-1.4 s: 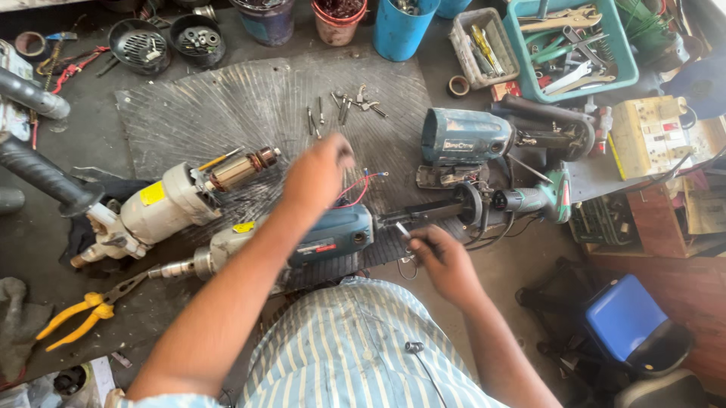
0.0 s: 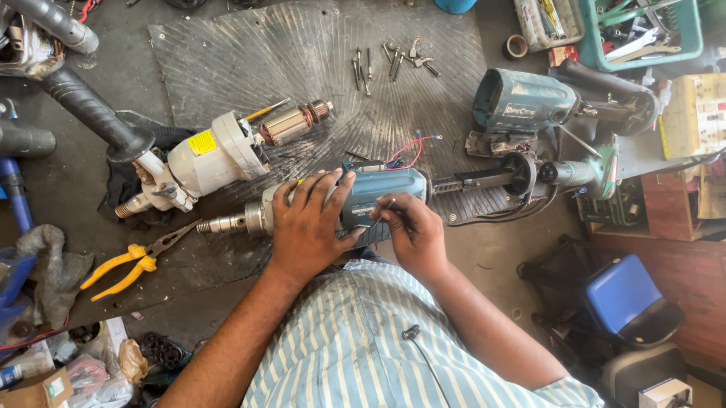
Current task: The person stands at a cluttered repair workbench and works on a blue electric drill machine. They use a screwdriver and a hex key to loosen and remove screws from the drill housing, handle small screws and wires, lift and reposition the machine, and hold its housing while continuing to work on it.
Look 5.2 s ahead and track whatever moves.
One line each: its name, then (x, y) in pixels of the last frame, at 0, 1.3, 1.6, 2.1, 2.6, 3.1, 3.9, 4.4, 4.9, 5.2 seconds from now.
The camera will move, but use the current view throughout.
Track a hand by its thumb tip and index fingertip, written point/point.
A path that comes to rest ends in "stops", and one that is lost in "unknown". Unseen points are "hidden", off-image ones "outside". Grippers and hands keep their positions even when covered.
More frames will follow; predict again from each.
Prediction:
silver L-shaped hex key: (380, 211) (368, 228) (372, 231) (369, 225) (380, 243) (388, 233) (384, 221) stops
grey drill gearbox with armature, no side handle: (284, 206) (282, 207) (284, 212) (300, 206) stops
left hand: (362, 232)/(349, 174) (353, 234)/(343, 173) (360, 244)/(357, 175) outside (362, 251)/(372, 239) (367, 229)/(376, 227) (384, 214)/(385, 219) (380, 217)/(386, 207) (388, 210)/(387, 212) (385, 213)/(385, 201)
right hand: (386, 210)/(383, 202) (376, 259)/(375, 265) (369, 286)/(371, 261) (371, 237)/(379, 232) (402, 246)/(404, 245) (426, 245)/(416, 253) (420, 246)/(412, 214) (420, 219)/(405, 224) (435, 224)/(418, 210) (431, 210)/(418, 212)

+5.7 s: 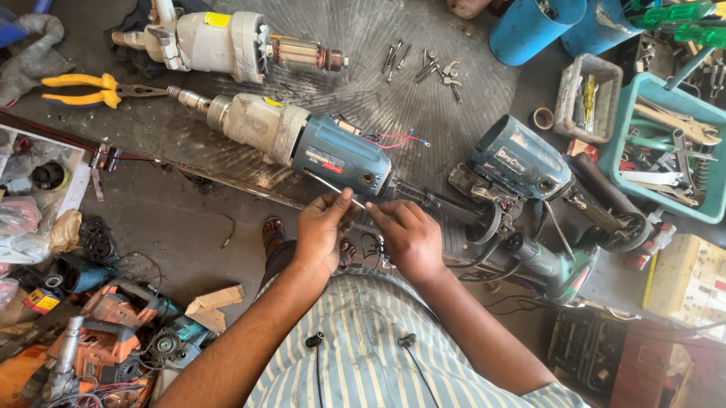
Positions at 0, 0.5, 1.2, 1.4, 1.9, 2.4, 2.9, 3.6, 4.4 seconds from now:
left hand: (346, 193)/(345, 198) (338, 192)/(347, 186) (345, 195)/(351, 188) (329, 189)/(339, 194) (337, 194)/(326, 186) (303, 171)/(306, 178) (307, 181)/(315, 192) (334, 190)/(345, 201) (336, 195)/(342, 195)
right hand: (380, 220)/(367, 199) (374, 212)/(366, 218) (380, 214)/(369, 218) (369, 225)/(367, 213) (373, 213)/(363, 212) (367, 224)/(362, 214) (367, 224)/(365, 214) (370, 228)/(368, 217) (372, 225)/(387, 194)

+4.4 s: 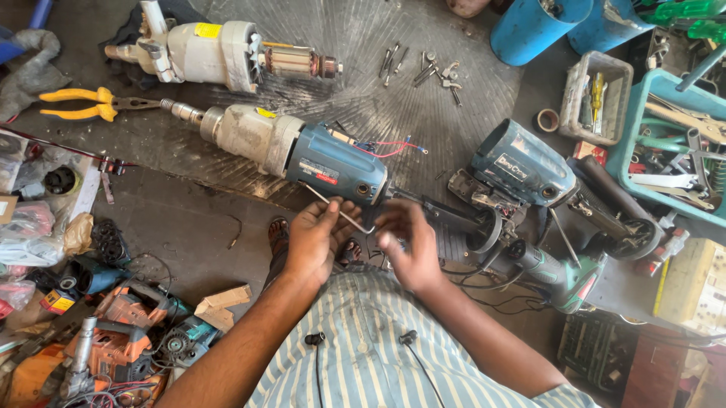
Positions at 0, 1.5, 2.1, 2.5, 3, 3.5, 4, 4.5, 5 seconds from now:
silver L-shaped hex key: (340, 212) (340, 204) (374, 217) (391, 220) (433, 191) (350, 166) (233, 130) (315, 106) (294, 112)
blue drill motor housing with black handle frame: (338, 165) (338, 165) (338, 165) (338, 165) (338, 165) (338, 164) (329, 163) (330, 177) (330, 178)
long dark housing screw: hidden hidden (303, 188) (343, 199) (370, 135) (395, 75) stops
left hand: (334, 203)/(341, 203) (336, 205)/(342, 203) (309, 190)/(299, 187) (355, 215)/(345, 210) (400, 89)/(397, 82) (301, 132)/(317, 125) (227, 147)/(232, 137) (295, 116)/(306, 108) (276, 200)/(307, 140)
right hand: (369, 235)/(384, 203) (359, 235)/(367, 205) (404, 226)/(402, 216) (425, 230)/(421, 223) (466, 214)/(459, 205) (334, 186)/(378, 132) (290, 201)/(320, 125) (295, 205)/(322, 145) (295, 204)/(329, 150)

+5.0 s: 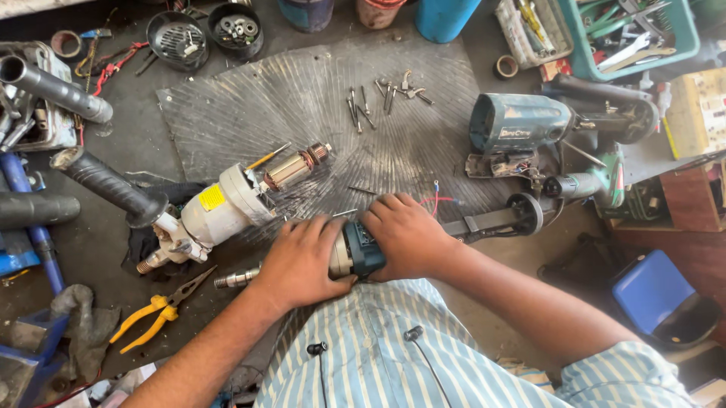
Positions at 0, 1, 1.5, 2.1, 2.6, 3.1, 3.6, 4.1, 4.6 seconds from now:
blue drill motor housing with black handle frame: (383, 241) (441, 226) (414, 227) stops
grey drill gearbox with armature, no side handle: (318, 254) (317, 253) (264, 259) (262, 303) (53, 190) (48, 159) (110, 161) (100, 150) (80, 189)
black plastic baffle ring: hidden (391, 237) (380, 253) (364, 275) (427, 222) (414, 222) (408, 221) (399, 222) (388, 241)
left hand: (349, 283)/(338, 220) (344, 285)/(324, 221) (294, 281)/(262, 219) (280, 339)/(273, 247) (145, 254)/(93, 199) (137, 186)/(68, 155) (144, 158)/(79, 130) (113, 131)/(75, 123) (153, 255)/(136, 236)
right hand: (369, 277)/(364, 218) (436, 254)/(416, 202) (413, 257)/(399, 203) (349, 305)/(325, 234) (435, 256)/(452, 198) (428, 254)/(442, 192) (420, 249)/(432, 190) (409, 252)/(419, 191) (395, 279)/(408, 215)

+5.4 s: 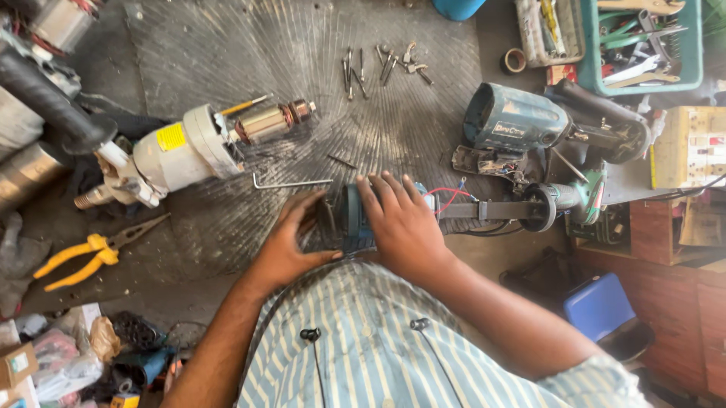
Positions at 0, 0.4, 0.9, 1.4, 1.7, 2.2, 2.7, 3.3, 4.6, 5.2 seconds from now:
blue drill motor housing with black handle frame: (374, 213) (405, 223) (464, 350) (392, 287) (413, 266) (448, 259) (458, 248) (445, 247) (406, 218) (424, 263)
black plastic baffle ring: (331, 218) (345, 232) (337, 394) (329, 339) (373, 300) (468, 261) (470, 249) (455, 249) (413, 218) (427, 269)
left hand: (340, 256)/(321, 188) (357, 277)/(339, 189) outside/(331, 281) outside/(336, 262) (376, 374)/(375, 235) (474, 335)/(476, 197) (489, 299)/(485, 176) (411, 243)/(427, 195) (380, 182)/(375, 171) (410, 244)/(417, 205)
right hand: (361, 250)/(364, 177) (397, 264)/(396, 189) (445, 352)/(567, 354) (371, 313)/(452, 279) (388, 311)/(483, 239) (431, 313)/(474, 203) (459, 321)/(500, 192) (478, 321)/(489, 204) (427, 287)/(463, 217) (457, 282)/(382, 192)

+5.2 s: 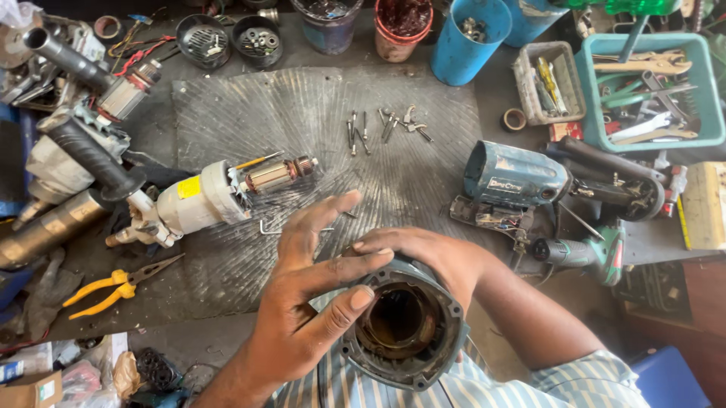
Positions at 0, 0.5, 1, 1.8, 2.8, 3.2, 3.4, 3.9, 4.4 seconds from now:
blue drill motor housing with black handle frame: (403, 317) (387, 330) (392, 314) (369, 256) (352, 271) (336, 280) (332, 275) (334, 271) (320, 272)
grey drill gearbox with armature and black side handle: (200, 199) (200, 199) (200, 199) (205, 237) (244, 275) (250, 277) (251, 274) (245, 269) (238, 262)
black plastic baffle ring: (399, 324) (385, 341) (390, 318) hidden hidden hidden hidden hidden hidden
left hand: (371, 297)/(384, 259) (358, 305)/(382, 274) (266, 237)/(229, 147) (234, 270)/(229, 203) (270, 309)/(281, 246) (270, 313)/(288, 246) (271, 311)/(286, 242) (289, 301)/(292, 242) (290, 293)/(293, 240)
right hand: (439, 341)/(368, 244) (419, 358)/(357, 263) (397, 353)/(383, 252) (369, 291)/(378, 222) (353, 309)/(353, 239) (340, 317)/(338, 246) (334, 315)/(331, 244) (337, 314)/(340, 233) (307, 318)/(298, 235)

